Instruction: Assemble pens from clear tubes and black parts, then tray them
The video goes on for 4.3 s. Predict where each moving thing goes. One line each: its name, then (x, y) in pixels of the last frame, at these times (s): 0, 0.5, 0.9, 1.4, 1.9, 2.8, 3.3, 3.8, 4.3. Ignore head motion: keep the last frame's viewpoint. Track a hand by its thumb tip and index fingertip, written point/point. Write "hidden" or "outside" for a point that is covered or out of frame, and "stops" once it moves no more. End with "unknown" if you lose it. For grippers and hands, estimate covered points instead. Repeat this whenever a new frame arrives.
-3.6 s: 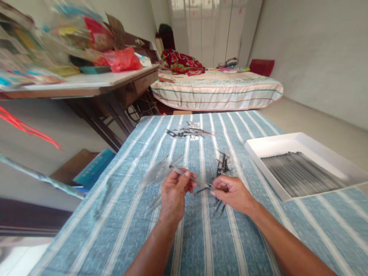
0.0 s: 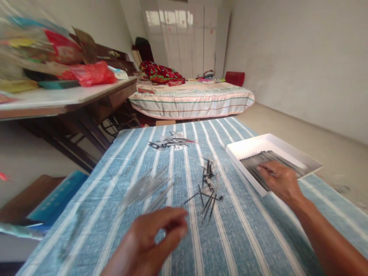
clear pen tube: hidden hidden hidden (182, 208) (182, 208) (188, 207) (189, 208) (191, 209) (194, 212)
thin black ink refill: hidden hidden (204, 189) (199, 192) (192, 198) hidden hidden hidden hidden
small black pen tip: hidden hidden hidden hidden hidden hidden (223, 199) (220, 197) (203, 202)
left hand: (152, 231)/(154, 223) (162, 204)/(162, 200) (164, 204)/(165, 209) (191, 207)/(191, 210) (190, 207)/(189, 206) (192, 209)/(196, 199) (193, 209)/(195, 199) (194, 210)/(197, 201) (198, 215)/(202, 205)
right hand: (260, 168)/(257, 169) (207, 196)/(211, 200) (208, 191)/(209, 197) (211, 182)/(211, 180) (198, 201)/(196, 195) (211, 196)/(207, 190) (222, 186)/(222, 189) (222, 201)/(221, 202) (205, 208)/(204, 203)

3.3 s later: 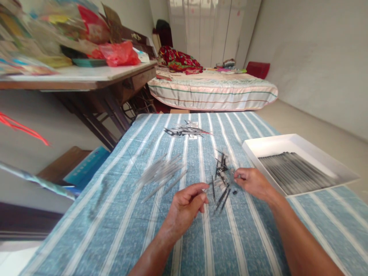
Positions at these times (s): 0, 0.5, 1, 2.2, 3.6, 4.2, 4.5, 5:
clear pen tube: (203, 195) (204, 196) (207, 199) (207, 202) (209, 203) (210, 202) (211, 202) (214, 198)
small black pen tip: (235, 192) (233, 190) (217, 192) (214, 198) hidden hidden hidden hidden
left hand: (207, 196)/(209, 187) (207, 198)/(211, 190) (212, 203)/(216, 194) (212, 205)/(216, 207) (212, 206)/(213, 208) (213, 206)/(214, 210) (212, 207)/(215, 206) (209, 204)/(211, 209)
right hand: (236, 179)/(235, 182) (235, 194)/(234, 195) (218, 198)/(217, 193) (216, 202)/(215, 200) (214, 198)/(222, 208) (214, 199)/(220, 206) (213, 196)/(222, 206) (217, 191)/(225, 201)

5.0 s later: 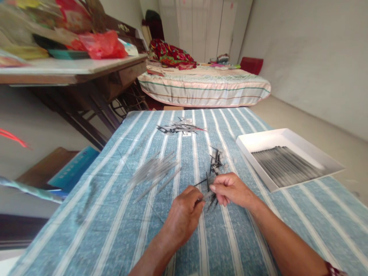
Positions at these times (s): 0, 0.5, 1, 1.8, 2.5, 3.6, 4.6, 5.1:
clear pen tube: (207, 195) (192, 192) (193, 195) (193, 196) (184, 188) (184, 188) stops
small black pen tip: hidden hidden (196, 177) (193, 177) (169, 175) (167, 176) (161, 175) (161, 179)
left hand: (202, 202)/(204, 206) (201, 195)/(196, 198) (199, 192)/(194, 197) (200, 193)/(196, 198) (187, 183)/(186, 185) (187, 183)/(184, 185) (182, 180)/(180, 182) (182, 180)/(183, 182)
right hand: (210, 189)/(218, 198) (227, 171)/(229, 173) (224, 178)/(223, 179) (217, 172)/(213, 174) (215, 182)/(210, 182) (214, 180)/(213, 182) (207, 197)/(206, 201) (204, 191)/(202, 194)

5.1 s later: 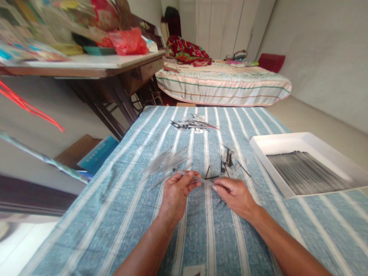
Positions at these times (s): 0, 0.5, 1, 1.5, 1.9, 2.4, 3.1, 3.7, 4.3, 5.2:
clear pen tube: (197, 179) (196, 179) (196, 177) (260, 155) (310, 168) hidden hidden hidden hidden hidden
small black pen tip: (174, 170) (174, 170) (176, 167) (241, 137) hidden hidden hidden hidden hidden hidden
left hand: (195, 173)/(195, 175) (195, 175)/(195, 178) (198, 173)/(197, 176) (200, 173)/(196, 171) (191, 170)/(189, 169) (192, 172)/(190, 170) (190, 171)/(188, 170) (192, 171)/(190, 171) (194, 172)/(191, 172) (176, 176)/(175, 174)
right hand: (215, 187)/(212, 189) (215, 188)/(214, 191) (210, 188)/(212, 193) (264, 160)/(261, 166) (307, 172)/(306, 180) (306, 171)/(306, 178) (305, 172)/(304, 175) (308, 172)/(307, 176) (311, 174)/(310, 176) (240, 171)/(240, 178)

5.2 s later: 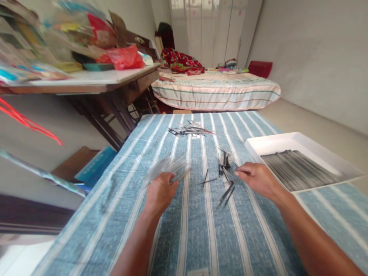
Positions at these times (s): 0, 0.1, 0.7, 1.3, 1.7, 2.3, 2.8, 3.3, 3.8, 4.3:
clear pen tube: hidden hidden (187, 182) (194, 187) (198, 192) (203, 197) (197, 194) (198, 195) stops
left hand: (176, 182)/(175, 179) (179, 183)/(178, 181) (190, 182)/(188, 184) (198, 188)/(198, 185) (203, 194)/(201, 196) (208, 201)/(206, 202) (202, 193)/(199, 194) (204, 195)/(200, 196) (203, 196)/(200, 197) (205, 199)/(202, 201)
right hand: (237, 173)/(237, 179) (228, 175)/(229, 181) (231, 177)/(230, 180) (221, 174)/(223, 178) (227, 175)/(227, 179) (217, 178)/(216, 176) (215, 184)/(219, 191) (215, 183)/(213, 185) (217, 179)/(215, 182) (223, 172)/(219, 174)

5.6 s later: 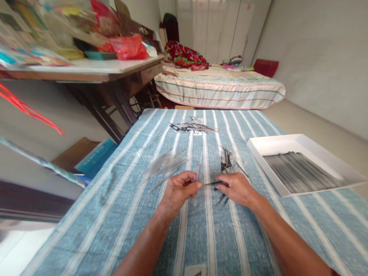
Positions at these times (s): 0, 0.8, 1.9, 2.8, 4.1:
clear pen tube: (198, 184) (204, 196) (203, 201) (207, 201) (208, 199)
left hand: (203, 183)/(198, 184) (210, 203)/(210, 203) (208, 205)/(209, 207) (212, 207)/(209, 209) (211, 207)/(208, 208)
right hand: (218, 185)/(216, 185) (221, 186)/(221, 180) (219, 190)/(218, 188) (218, 185)/(222, 196) (216, 186)/(222, 196)

